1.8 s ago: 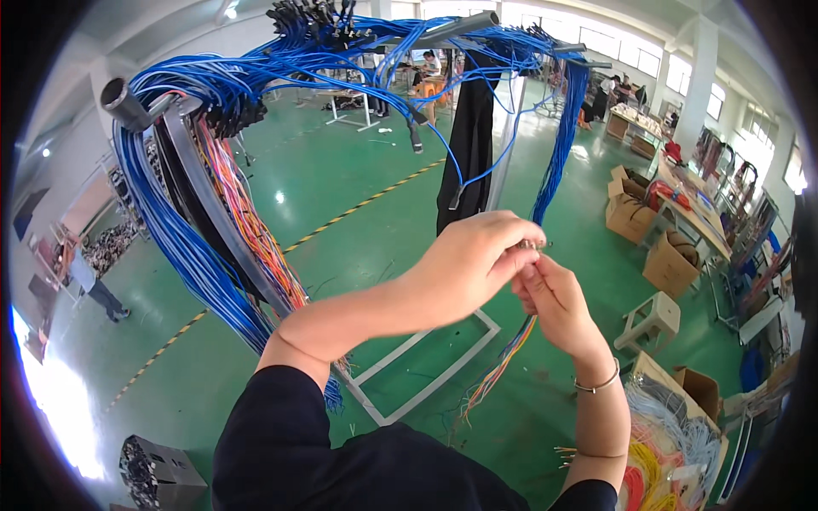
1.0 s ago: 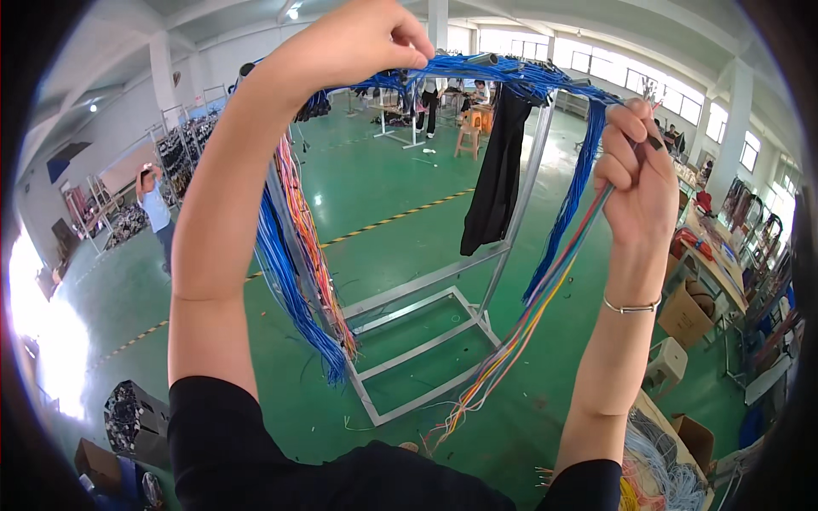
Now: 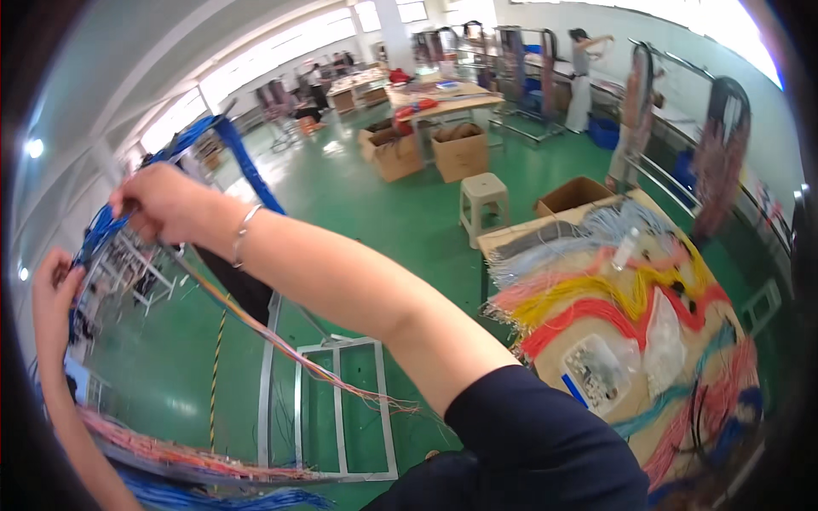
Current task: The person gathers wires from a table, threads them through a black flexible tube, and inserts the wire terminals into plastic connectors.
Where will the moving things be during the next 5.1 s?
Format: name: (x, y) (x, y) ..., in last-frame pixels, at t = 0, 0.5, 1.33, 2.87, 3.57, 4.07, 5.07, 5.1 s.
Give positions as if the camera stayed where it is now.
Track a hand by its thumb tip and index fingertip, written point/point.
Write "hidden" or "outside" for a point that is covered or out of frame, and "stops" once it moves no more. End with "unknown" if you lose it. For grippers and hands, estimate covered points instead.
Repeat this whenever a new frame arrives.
bundle of multicolored wires: (249, 319) (283, 303) (234, 318) (380, 335) (356, 403) (377, 386) (322, 368) (331, 369)
single blue wire: (87, 249) (101, 203) (105, 242) outside (257, 352) (260, 326) (270, 269) (273, 267)
left hand: (82, 272)/(76, 279) (81, 213)/(84, 225) (106, 267)/(102, 269) unknown
right hand: (129, 179)/(124, 197) (187, 161)/(188, 171) (120, 202)/(124, 202) (325, 237)/(317, 249) (328, 327)/(309, 348) (344, 313)/(342, 337) (317, 297)/(316, 303) (329, 304)/(328, 312)

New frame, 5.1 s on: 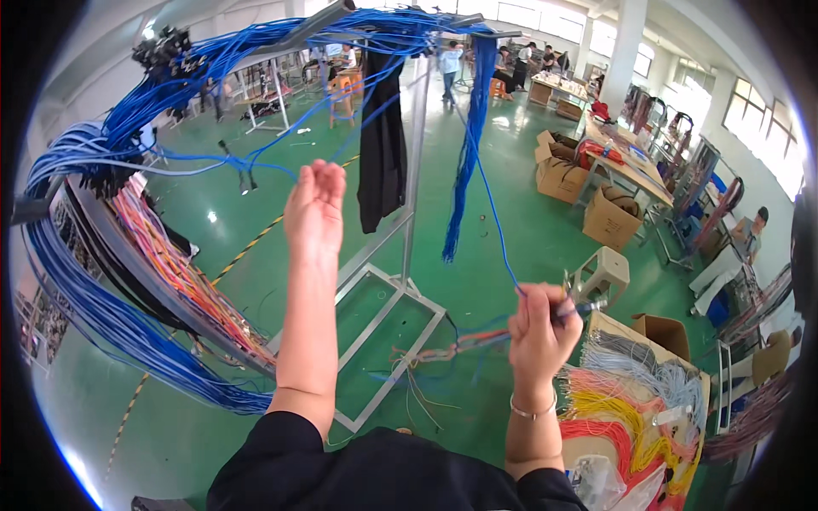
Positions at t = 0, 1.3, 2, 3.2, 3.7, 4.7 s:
bundle of multicolored wires: (476, 340) (491, 443) (561, 496) (554, 432) (567, 437) outside
single blue wire: (493, 211) (476, 343) (566, 497) hidden hidden hidden
left hand: (318, 169)/(336, 168) (467, 310)/(486, 296) (363, 414)/(359, 411) (579, 439)/(581, 430) (576, 449)/(567, 440) outside
right hand: (523, 286)/(514, 290) (500, 443)/(490, 446) (612, 479)/(598, 475) (567, 428)/(553, 430) (562, 442)/(549, 437) outside

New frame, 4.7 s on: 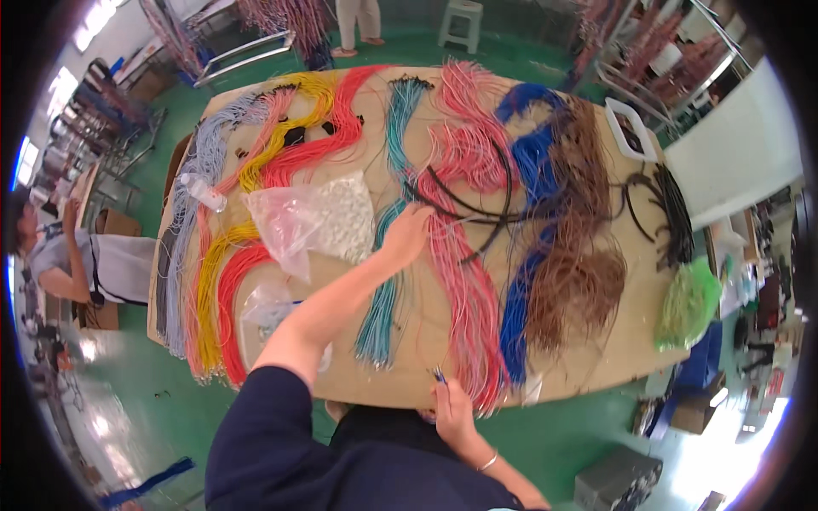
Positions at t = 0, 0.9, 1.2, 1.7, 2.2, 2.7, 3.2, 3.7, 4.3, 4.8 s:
bundle of multicolored wires: (441, 387) (377, 412) (248, 456) (205, 463) (206, 462) (203, 465) (200, 460) (205, 458) (217, 455) (219, 446)
black flexible tube: (479, 220) (111, 340) (73, 436) (85, 454) hidden hidden hidden (93, 455) (120, 446) (111, 437)
left hand: (430, 228)/(435, 222) (183, 304)/(196, 287) (123, 402)/(124, 391) (129, 435)/(133, 426) (121, 440)/(124, 428) (124, 444)/(128, 430) (127, 445)/(127, 431) (135, 431)/(135, 416) (166, 430)/(156, 412) (165, 421)/(162, 412)
right hand: (445, 386)/(438, 391) (376, 379)/(358, 383) (246, 436)/(244, 430) (203, 465)/(198, 453) (204, 464)/(199, 459) (195, 463)/(197, 458) (189, 451)/(194, 446) (181, 432)/(183, 424) (188, 417)/(187, 402) (176, 392)/(173, 381)

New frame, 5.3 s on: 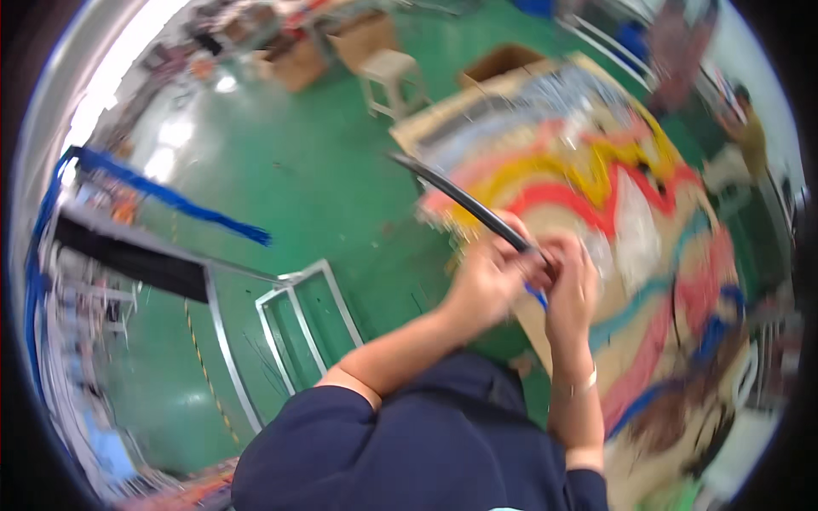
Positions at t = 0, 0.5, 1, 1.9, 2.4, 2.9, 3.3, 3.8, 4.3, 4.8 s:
bundle of multicolored wires: (542, 284) (548, 291) (553, 296) (547, 299) (548, 292) (548, 290) (540, 276) (511, 319) (496, 313) (474, 331)
black flexible tube: (454, 194) (484, 214) (492, 214) (491, 203) (487, 209) (491, 206) (469, 195) (458, 212) (377, 242) (362, 307)
left hand: (544, 260)/(534, 237) (520, 244)/(521, 226) (527, 246)/(528, 227) (543, 256)/(538, 232) (530, 242)/(525, 225) (539, 252)/(534, 234) (536, 255)/(528, 232) (525, 264)/(519, 245) (487, 246)/(472, 230) (457, 285)/(446, 273)
right hand: (578, 242)/(548, 245) (600, 271)/(577, 273) (579, 275)/(580, 277) (568, 272)/(579, 243) (571, 288)/(571, 265) (565, 289)/(564, 278) (555, 281)/(548, 285) (546, 261)/(531, 268) (492, 227)/(472, 226) (452, 263)/(435, 265)

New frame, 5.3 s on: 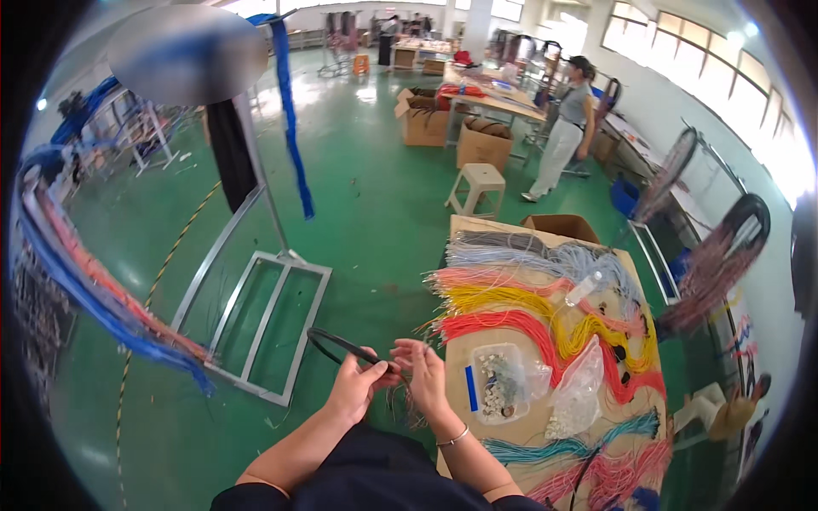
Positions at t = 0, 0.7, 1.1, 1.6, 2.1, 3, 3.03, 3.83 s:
bundle of multicolored wires: (406, 390) (339, 420) (281, 423) (270, 433) (294, 429) (329, 407) (328, 406) (306, 435)
black flexible tube: (335, 340) (249, 371) (210, 374) (202, 376) (226, 371) (239, 365) (237, 366) (212, 373)
left hand: (389, 365)/(382, 355) (307, 374)/(307, 363) (248, 387)/(252, 377) (243, 398)/(245, 385) (276, 386)/(284, 378) (296, 371)/(310, 366) (294, 370)/(306, 365) (266, 401)/(283, 401)
right hand: (424, 344)/(407, 344) (354, 381)/(351, 384) (294, 409)/(298, 408) (284, 422)/(286, 419) (315, 406)/(314, 406) (332, 384)/(338, 387) (329, 383)/(337, 385) (312, 427)/(310, 415)

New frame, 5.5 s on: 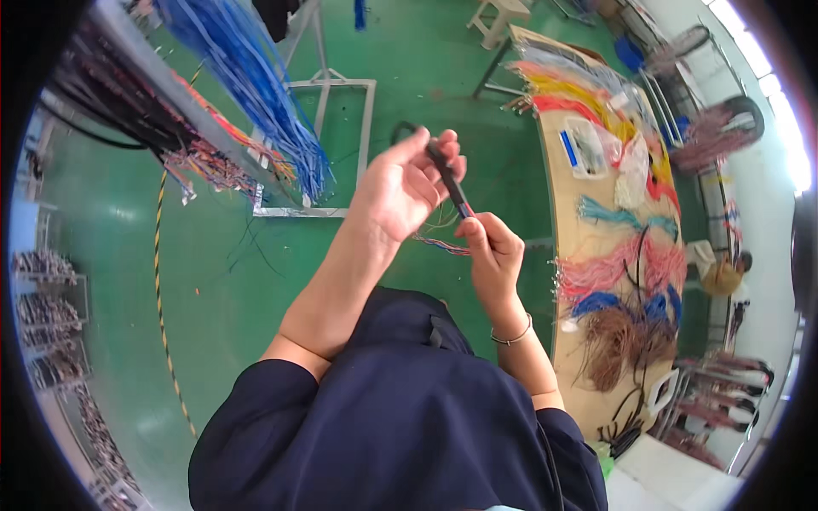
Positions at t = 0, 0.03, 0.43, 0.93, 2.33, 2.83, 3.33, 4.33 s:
bundle of multicolored wires: (454, 248) (455, 253) (475, 253) (475, 252) (497, 245) (504, 266) (513, 254) (565, 186)
black flexible tube: (419, 135) (414, 138) (455, 118) (498, 89) (528, 122) (564, 161) (578, 153) (571, 184)
left hand: (424, 129)/(440, 142) (427, 127)/(442, 142) (472, 133)/(472, 170) (499, 138)/(485, 179) (530, 155)/(514, 189) (551, 174)/(533, 206) (561, 174)/(547, 203) (449, 235)/(443, 220)
right hand: (478, 216)/(471, 239) (476, 221)/(470, 245) (475, 260)/(470, 251) (476, 273)/(476, 274) (499, 271)/(498, 277) (506, 280)/(502, 283) (511, 280)/(516, 282) (636, 145)/(626, 139)

